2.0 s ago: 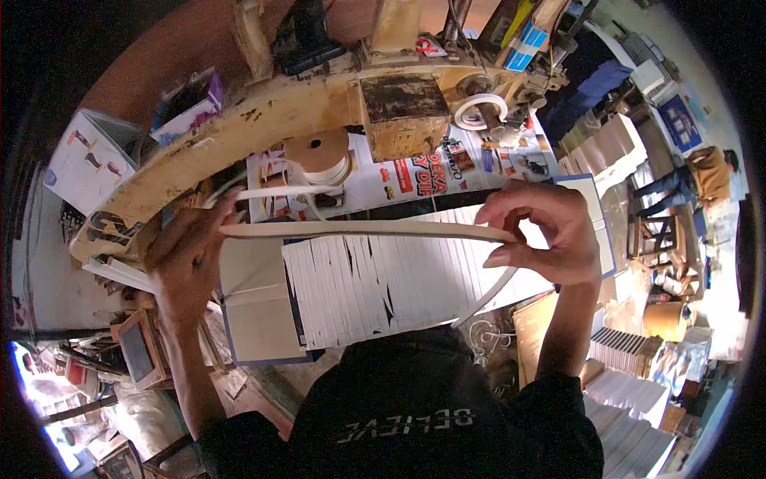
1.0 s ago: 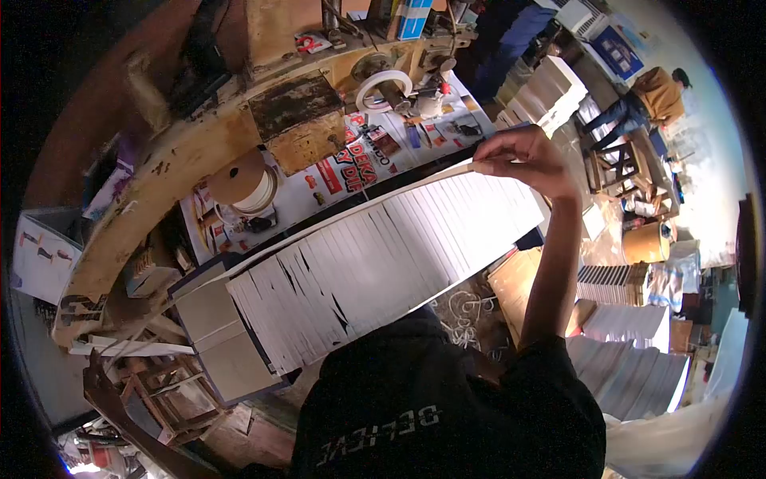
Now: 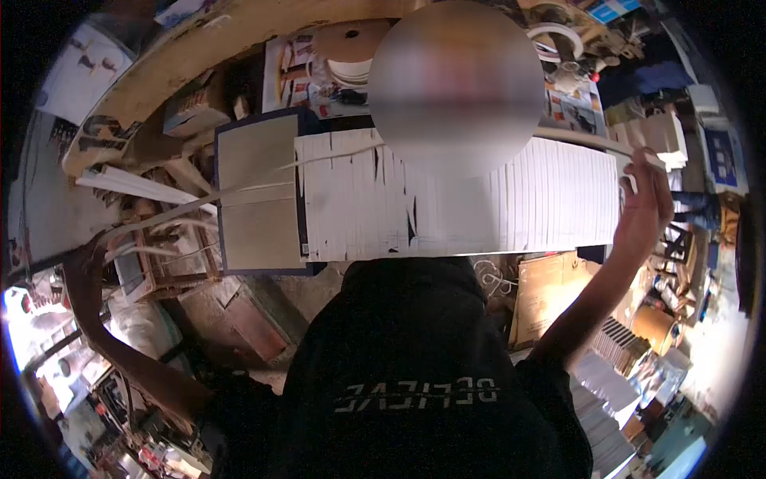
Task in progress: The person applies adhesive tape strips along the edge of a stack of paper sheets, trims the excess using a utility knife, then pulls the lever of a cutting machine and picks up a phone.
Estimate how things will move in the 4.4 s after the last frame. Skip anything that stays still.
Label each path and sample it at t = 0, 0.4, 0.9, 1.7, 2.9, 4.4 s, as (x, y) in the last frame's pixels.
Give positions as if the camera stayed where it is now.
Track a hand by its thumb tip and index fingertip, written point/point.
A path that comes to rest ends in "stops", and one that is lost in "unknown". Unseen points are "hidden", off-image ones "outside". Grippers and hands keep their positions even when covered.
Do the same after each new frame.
long cream binding tape strip: (299, 164) (392, 196) (445, 262) (469, 220) (551, 297) (611, 245)
left hand: (97, 255)/(93, 242) (164, 203)/(152, 154) (443, 197)/(446, 163) (457, 191)/(465, 166) (632, 324)/(629, 314) (612, 242)/(608, 238)
right hand: (640, 161)/(639, 152) (608, 171)/(622, 166) (559, 195)/(576, 190) (526, 211)/(558, 175) (485, 316)/(482, 311) (619, 246)/(618, 242)

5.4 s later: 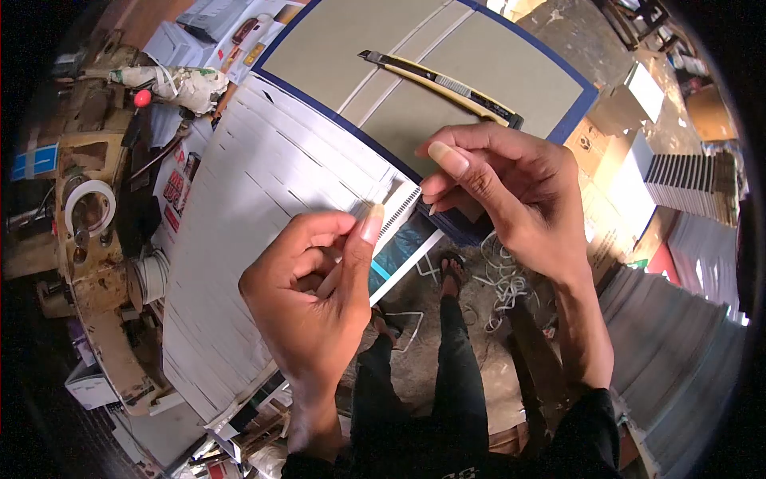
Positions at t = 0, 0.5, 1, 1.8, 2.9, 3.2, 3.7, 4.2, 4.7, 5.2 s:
long cream binding tape strip: (385, 230) (390, 226) (389, 226) (338, 269) (326, 282) (326, 285) (326, 285) (292, 334) (286, 339) (284, 340)
left hand: (369, 224)/(352, 227) (372, 223)/(353, 224) (370, 223)/(354, 224) (299, 303)/(290, 293) (303, 302)/(295, 304) (303, 305)/(294, 303) (308, 305)/(299, 304) (269, 360)/(260, 351) (269, 354)/(265, 347) (273, 355)/(266, 348)
right hand: (450, 155)/(427, 150) (440, 215)/(410, 181) (439, 208)/(414, 178) (422, 228)/(403, 196) (401, 257)/(382, 231) (381, 276)/(365, 258) (385, 280)/(363, 262) (343, 313)/(317, 305) (334, 325)/(312, 317) (335, 328)/(310, 318)

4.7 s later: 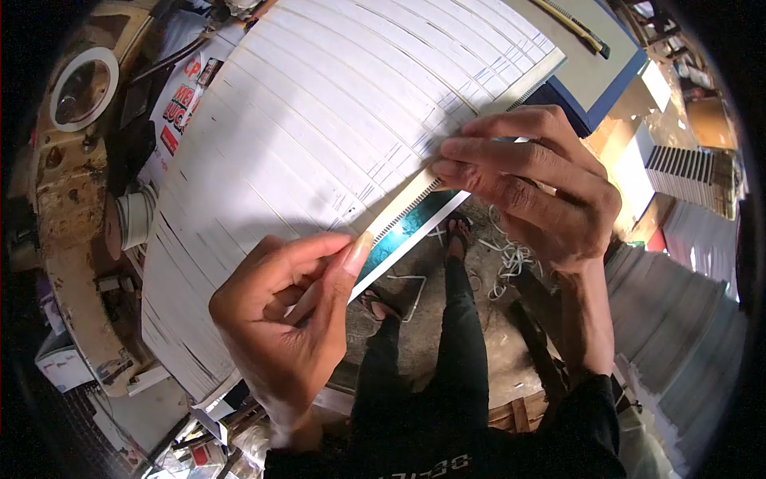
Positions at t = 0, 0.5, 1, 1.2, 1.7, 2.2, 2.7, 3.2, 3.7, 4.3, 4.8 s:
long cream binding tape strip: (389, 216) (383, 219) (375, 230) (371, 235) (345, 267) (325, 297) (284, 358) (334, 284) (346, 275) (306, 307) (302, 315)
left hand: (348, 249)/(339, 239) (353, 250)/(338, 245) (348, 255)/(337, 249) (348, 255)/(338, 251) (317, 295)/(305, 273) (255, 372)/(252, 366) (239, 423)/(224, 394) (251, 348)/(253, 343) (249, 345)/(245, 346) (258, 350)/(255, 356) (260, 346)/(258, 351)
right hand: (465, 194)/(455, 166) (466, 199)/(451, 169) (433, 229)/(416, 210) (423, 242)/(398, 223) (414, 251)/(396, 234) (380, 315)/(384, 288) (255, 401)/(258, 406) (450, 230)/(449, 235) (541, 91)/(531, 100) (397, 271)/(365, 256) (386, 282)/(365, 271)

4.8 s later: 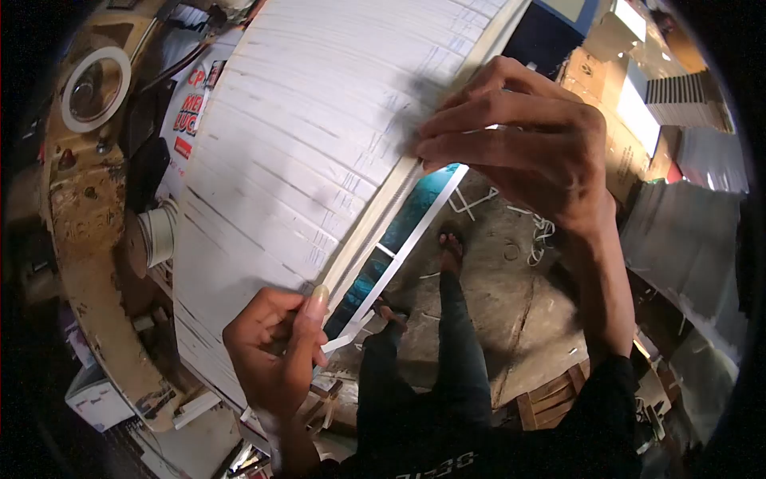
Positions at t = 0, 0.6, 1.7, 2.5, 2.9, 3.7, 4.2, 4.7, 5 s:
long cream binding tape strip: (365, 237) (347, 254) (331, 281) (302, 330) (299, 335) (299, 338) (299, 338) (319, 316) (308, 336)
left hand: (316, 299)/(313, 311) (321, 297)/(314, 315) (317, 306)/(316, 314) (277, 367)/(278, 368) (276, 374)/(276, 376) (280, 373)/(281, 376) (278, 377)/(276, 380) (275, 454)/(268, 445) (243, 418)/(227, 392)
right hand: (453, 175)/(433, 152) (428, 215)/(403, 202) (374, 296)/(349, 282) (345, 317)/(322, 322) (339, 333)/(313, 333) (336, 338)/(306, 339) (339, 345)/(306, 341) (273, 412)/(275, 413) (262, 439)/(267, 437)

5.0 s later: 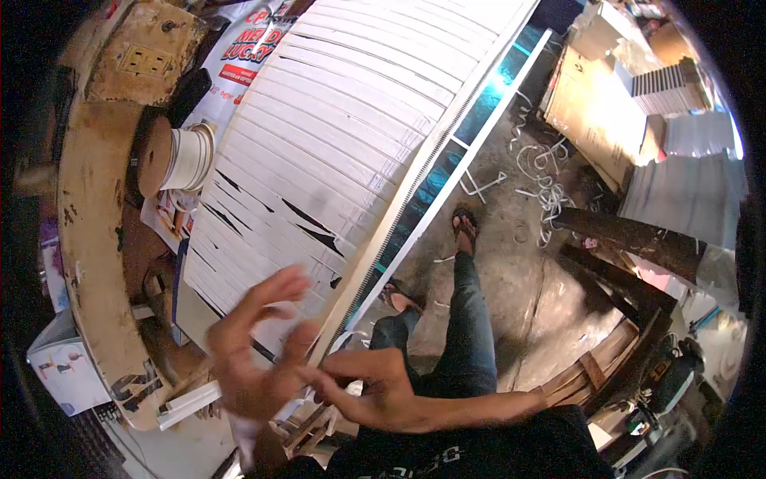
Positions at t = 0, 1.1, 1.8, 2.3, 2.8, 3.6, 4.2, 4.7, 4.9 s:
long cream binding tape strip: (421, 168) (430, 151) (402, 186) (396, 197) (394, 196) (389, 218) (383, 222) (355, 249) (355, 246)
left hand: (300, 310)/(275, 275) (319, 309)/(319, 318) (322, 309)/(322, 320) (320, 307)/(321, 320) (322, 309)/(323, 318) (289, 410)/(284, 406) (285, 382)/(285, 377) stops
right hand: (310, 378)/(314, 379) (399, 173)/(418, 198) (370, 221)/(392, 238) (351, 255)/(374, 263) (339, 282)/(365, 282) (297, 387)/(300, 382) (297, 413)/(293, 403) (347, 318)/(321, 320) (348, 331)/(313, 328)

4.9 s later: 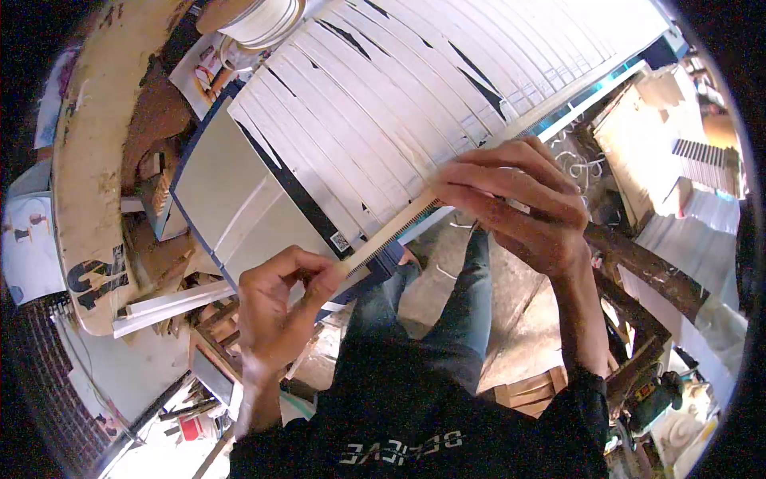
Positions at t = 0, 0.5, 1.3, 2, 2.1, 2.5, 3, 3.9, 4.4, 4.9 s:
long cream binding tape strip: (536, 114) (535, 116) (535, 117) (536, 116) (537, 116) (534, 119) (518, 132) (564, 100) (593, 84) (555, 107)
left hand: (337, 274)/(335, 271) (331, 266)/(327, 265) (335, 265)/(333, 263) (336, 260)/(335, 263) (336, 262)/(335, 263) (335, 267)/(332, 263) (337, 262)/(329, 267) (317, 269)/(308, 254) (324, 227)/(311, 213) (332, 268)/(315, 249)
right hand: (474, 215)/(450, 188) (456, 209)/(444, 195) (426, 237)/(410, 226) (421, 240)/(405, 233) (418, 241)/(403, 234) (398, 284)/(370, 264) (425, 244)/(410, 226) (644, 64)/(644, 52) unknown

